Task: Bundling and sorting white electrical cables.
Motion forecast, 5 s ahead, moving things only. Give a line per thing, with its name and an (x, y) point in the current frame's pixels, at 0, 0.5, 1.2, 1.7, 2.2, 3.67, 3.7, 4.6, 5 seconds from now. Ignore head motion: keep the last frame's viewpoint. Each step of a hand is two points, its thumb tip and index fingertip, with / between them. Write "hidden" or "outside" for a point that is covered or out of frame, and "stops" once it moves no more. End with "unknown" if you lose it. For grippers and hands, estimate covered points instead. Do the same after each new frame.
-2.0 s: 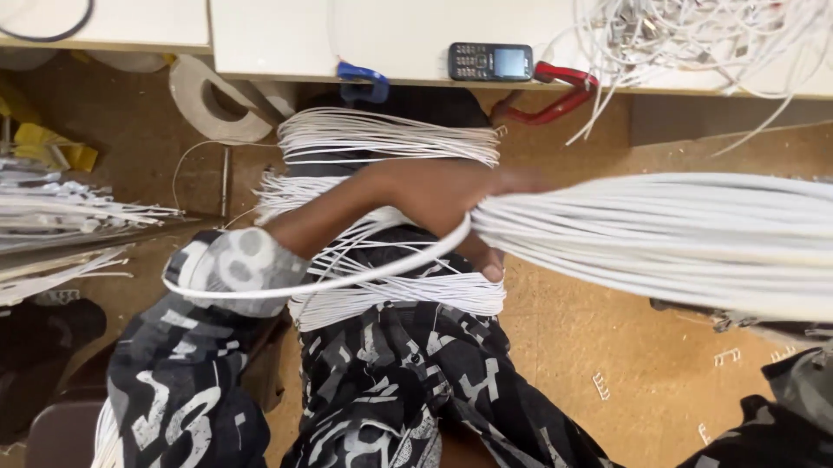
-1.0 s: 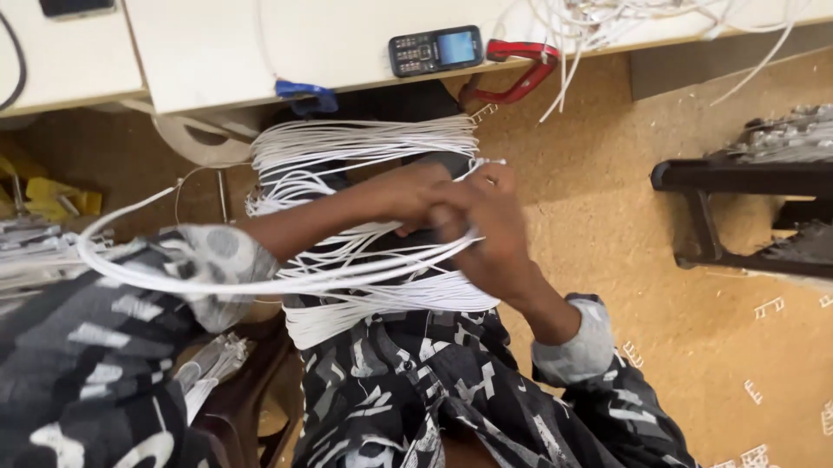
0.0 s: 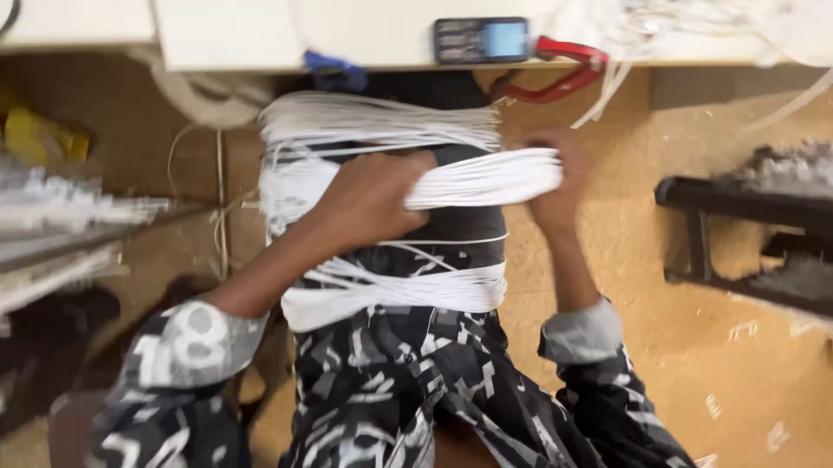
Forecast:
bundle of white cables: (479, 179) (396, 185) (408, 119) (382, 128) (391, 152) stops
single white USB cable: hidden hidden hidden hidden hidden (391, 262) (401, 277) (500, 222) (425, 281)
left hand: (418, 216)/(418, 182) (193, 172)/(173, 172) (244, 172)/(245, 147) (252, 163)/(248, 141) (258, 192)/(244, 164) (28, 302)/(52, 306) (29, 298)/(50, 293) (374, 166)/(384, 151) (392, 191)/(396, 163)
right hand: (522, 151)/(527, 142) (585, 139)/(590, 130) (568, 150)/(574, 133) (517, 150)/(516, 129) (513, 186)/(513, 139) (704, 214)/(707, 222) (710, 216)/(712, 225) (426, 224)/(413, 229) (441, 201)/(415, 205)

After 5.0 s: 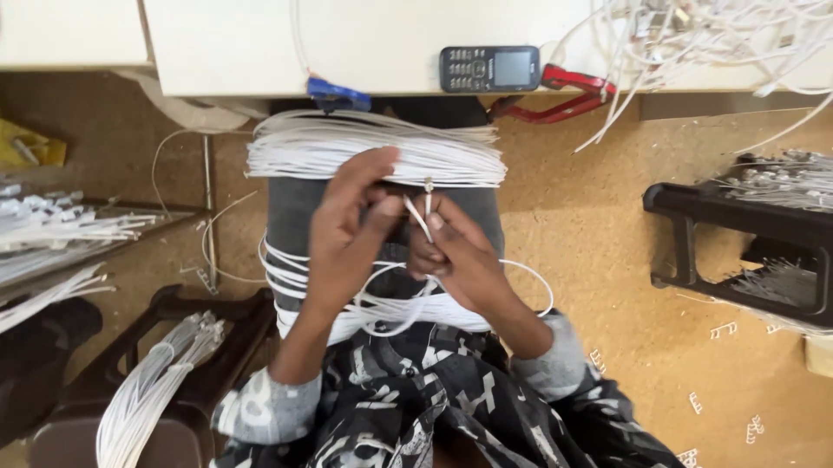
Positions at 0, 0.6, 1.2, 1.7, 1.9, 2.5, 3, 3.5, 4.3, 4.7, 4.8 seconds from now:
single white USB cable: hidden hidden (413, 239) (441, 210) (406, 223) (399, 236) (340, 260) (359, 232) (376, 214) stops
left hand: (396, 204)/(401, 175) (394, 274)/(395, 260) (366, 254)/(358, 238) (116, 231)/(126, 219) (105, 232)/(111, 221) (89, 234)/(74, 188) (227, 230)/(265, 193) (279, 200)/(310, 182) (336, 188)/(343, 184) (333, 164)/(333, 180) (331, 151)/(333, 168)
right hand: (442, 214)/(415, 216) (520, 218)/(502, 211) (476, 267)/(464, 260) (828, 208)/(811, 208) (764, 196)/(735, 192) (675, 213)/(732, 182) (452, 208)/(437, 196) (445, 204)/(426, 193) (447, 203)/(429, 198) (452, 186)/(434, 191) (453, 186)/(433, 191)

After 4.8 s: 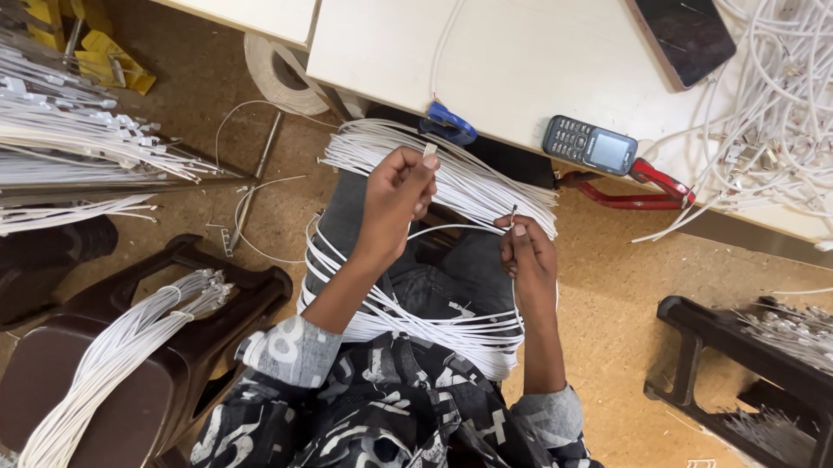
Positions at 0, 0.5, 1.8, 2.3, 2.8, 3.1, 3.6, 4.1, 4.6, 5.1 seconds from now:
single white USB cable: (449, 225) (450, 225) (495, 231) (484, 231) stops
left hand: (433, 161)/(426, 176) (434, 132)/(432, 148) (404, 154)/(414, 156) (367, 164)/(378, 166) (370, 167)/(378, 170) stops
right hand: (519, 225)/(498, 224) (519, 227)/(497, 226) (601, 193)/(581, 189) (606, 191)/(584, 188) (608, 190)/(586, 190) (606, 189)/(583, 190) (607, 188)/(584, 189) (627, 196)/(586, 192) (607, 229)/(581, 222) (600, 229)/(576, 221)

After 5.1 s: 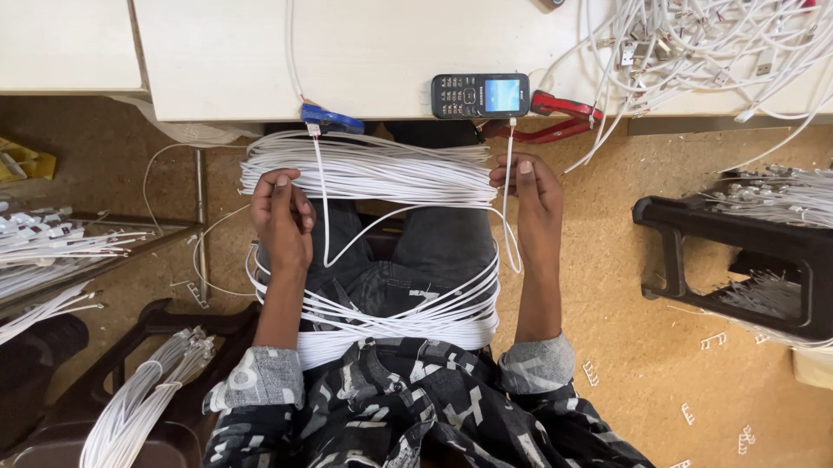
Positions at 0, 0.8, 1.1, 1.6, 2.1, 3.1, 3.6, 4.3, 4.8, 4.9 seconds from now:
single white USB cable: (411, 207) (410, 207) (408, 208) (409, 206) (405, 208) (394, 205) (424, 159) hidden hidden hidden
left hand: (283, 176)/(295, 178) (282, 176)/(296, 178) (282, 176)/(296, 177) (283, 176)/(296, 177) (281, 162)/(300, 157) (228, 180)/(235, 170) (26, 189)/(23, 182) (351, 259)/(368, 251) (387, 316)/(380, 295) (370, 295)/(371, 277)
right hand: (525, 162)/(502, 161) (521, 163)/(499, 162) (521, 161)/(499, 160) (515, 143)/(497, 141) (512, 127)/(494, 127) (633, 181)/(639, 173) (701, 184)/(694, 184) (455, 284)/(456, 276) (467, 255)/(470, 248) (478, 256)/(484, 247)

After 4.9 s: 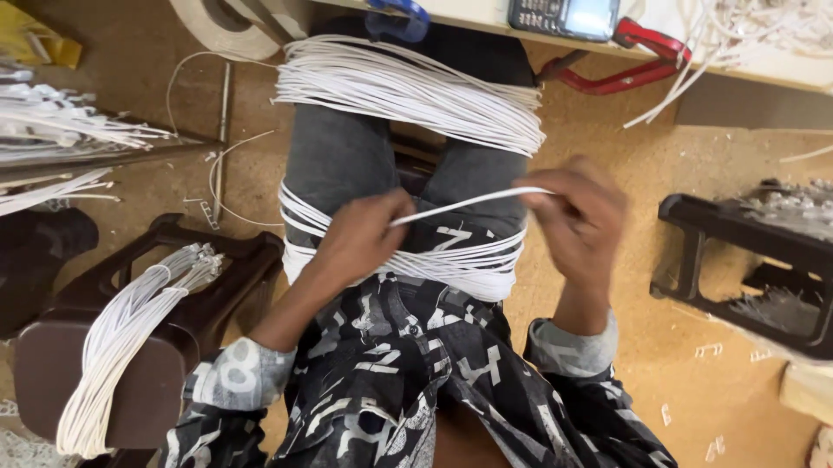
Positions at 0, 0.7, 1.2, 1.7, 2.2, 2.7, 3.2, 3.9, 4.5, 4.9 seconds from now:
single white USB cable: (462, 203) (391, 190) (419, 224) (448, 199) (438, 199) (437, 220) (429, 222) (428, 220) (426, 224) (449, 217)
left hand: (399, 227)/(402, 209) (47, 163)/(52, 173) (108, 171)/(113, 162) (121, 90)/(106, 61) (392, 111)/(406, 90) (375, 93)/(408, 84) (367, 52)/(400, 67) (366, 49)/(398, 63) (360, 43)/(392, 57) (368, 36)/(396, 54)
right hand: (531, 191)/(539, 183) (735, 181)/(715, 176) (779, 250)/(793, 239) (754, 217)/(752, 209) (591, 151)/(584, 139) (558, 144)/(542, 134) (541, 145)/(524, 138) (534, 142)/(515, 138) (531, 147)/(516, 141) (565, 112)/(549, 116)

